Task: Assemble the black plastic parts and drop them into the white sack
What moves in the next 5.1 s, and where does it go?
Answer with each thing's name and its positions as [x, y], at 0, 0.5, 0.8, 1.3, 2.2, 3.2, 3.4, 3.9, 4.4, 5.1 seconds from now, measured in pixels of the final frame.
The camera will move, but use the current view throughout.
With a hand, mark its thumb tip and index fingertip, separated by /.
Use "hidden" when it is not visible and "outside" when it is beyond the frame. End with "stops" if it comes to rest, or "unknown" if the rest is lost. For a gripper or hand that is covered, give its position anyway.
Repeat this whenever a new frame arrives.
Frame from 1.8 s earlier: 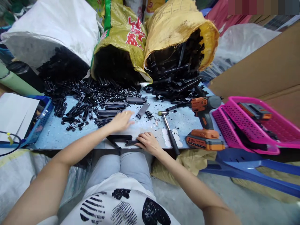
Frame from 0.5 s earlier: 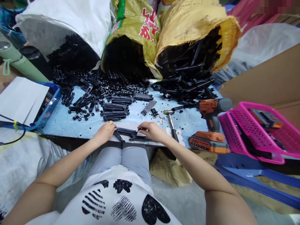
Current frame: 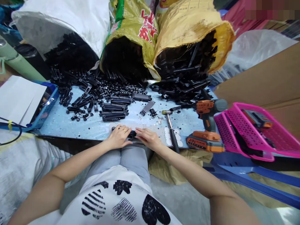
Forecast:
black hinged plastic assembly: [132, 135] [133, 135] [136, 161] [127, 152] [112, 95] [115, 97] stops
narrow black plastic arm: hidden hidden hidden hidden [112, 123] [111, 128] [118, 126] [115, 126] [124, 128] [123, 130]
left hand: [131, 141]/[132, 131] [132, 141]/[130, 130] [131, 148]/[126, 148] [122, 160]/[128, 135] [116, 123]/[114, 109] [113, 132]/[114, 129] [118, 128]/[120, 124] [118, 127]/[119, 122] [126, 129]/[128, 121] [126, 137]/[130, 128]
right hand: [136, 138]/[134, 132] [139, 139]/[139, 132] [148, 158]/[150, 152] [115, 126]/[112, 120] [111, 91]/[112, 87] [135, 133]/[134, 124] [128, 126]/[125, 120] [139, 134]/[139, 127] [133, 128]/[128, 119] [165, 101]/[164, 100]

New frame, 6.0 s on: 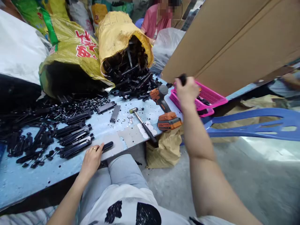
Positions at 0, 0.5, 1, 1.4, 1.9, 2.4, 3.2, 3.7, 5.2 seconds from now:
narrow black plastic arm: [96, 150] [97, 151] [92, 154] [89, 154] [88, 156] [97, 157] [97, 157] [97, 157] [95, 149]
long forked black plastic base: hidden hidden [116, 130] [117, 148] [115, 146] [121, 144] [124, 143] [120, 145] [120, 143]
left hand: [101, 152]/[104, 145] [104, 151]/[105, 143] [104, 150]/[105, 144] [106, 148]/[107, 142] [111, 152]/[106, 145] [95, 108]/[99, 106] [87, 106]/[90, 105] [94, 108]/[95, 105] [109, 152]/[106, 144]
right hand: [174, 84]/[177, 85] [136, 89]/[134, 89] [118, 129]/[120, 124] [118, 151]/[120, 147] [114, 149]/[115, 145] [118, 138]/[118, 134] [108, 105]/[108, 104] [114, 139]/[114, 140] [117, 148]/[111, 140]

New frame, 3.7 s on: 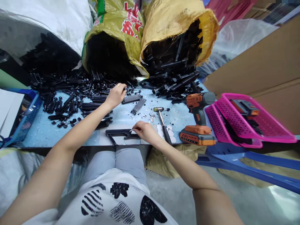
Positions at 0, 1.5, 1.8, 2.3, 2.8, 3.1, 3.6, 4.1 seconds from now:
narrow black plastic arm: [112, 139] [112, 131] [110, 132] [112, 132] [111, 137] [111, 135] [115, 138] [122, 194]
flat black plastic channel: [119, 132] [122, 133] [124, 132] [125, 133] [121, 134] [122, 134] [125, 136] [124, 211]
long forked black plastic base: [136, 136] [135, 135] [138, 135] [138, 136] [140, 134] [140, 138] [136, 140] [141, 198]
left hand: [124, 91]/[125, 89] [125, 139]/[124, 131] [130, 140]/[126, 131] [127, 141]/[125, 136] [114, 141]/[111, 144] [114, 140]/[112, 142] [124, 144]/[125, 133] [103, 209]/[124, 190]
right hand: [133, 129]/[133, 130] [133, 138]/[130, 129] [134, 139]/[129, 131] [133, 139]/[129, 129] [109, 140]/[103, 133] [109, 137]/[103, 132] [135, 144]/[142, 137] [128, 188]/[119, 175]

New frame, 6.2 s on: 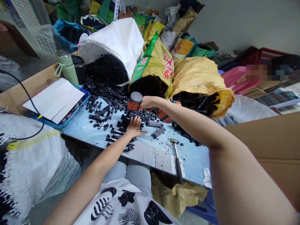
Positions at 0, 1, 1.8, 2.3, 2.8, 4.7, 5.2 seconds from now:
orange and grey cordless drill: [151, 105] [143, 123] [131, 136] [154, 126] [173, 118] [167, 152] [221, 167]
left hand: [148, 132]/[141, 120] [142, 148]/[136, 132] [141, 147]/[136, 132] [129, 152]/[130, 138] [129, 150]/[129, 136] [128, 149]/[127, 136] [129, 149]/[129, 139]
right hand: [142, 110]/[144, 109] [134, 130]/[134, 126] [119, 146]/[118, 140] unknown

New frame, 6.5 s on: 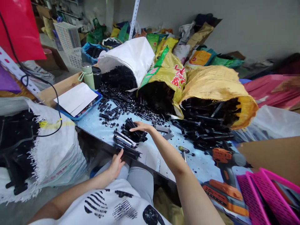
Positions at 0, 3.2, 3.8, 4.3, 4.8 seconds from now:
bunch of assembled black parts: [130, 137] [24, 136] [24, 136] [24, 136] hidden
left hand: [122, 149]/[122, 150] outside [113, 110]/[102, 106] [124, 97]/[116, 93] [109, 86]/[105, 87]
right hand: [129, 131]/[129, 125] [51, 158]/[55, 155] [152, 160]/[154, 158] [154, 158]/[155, 156] unknown

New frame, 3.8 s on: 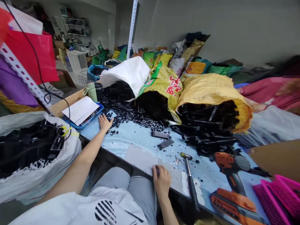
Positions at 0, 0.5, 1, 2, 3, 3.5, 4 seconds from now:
black hinged plastic piece: hidden hidden hidden hidden outside [292, 168] [157, 148]
short black plastic arm: hidden hidden hidden [128, 146] [130, 147] [130, 147] [136, 148]
left hand: [114, 119]/[104, 115] [123, 107]/[116, 103] [110, 98]/[107, 99] [128, 150]/[128, 145] [129, 150]/[129, 144] [131, 150]/[130, 142] [154, 152]/[154, 153]

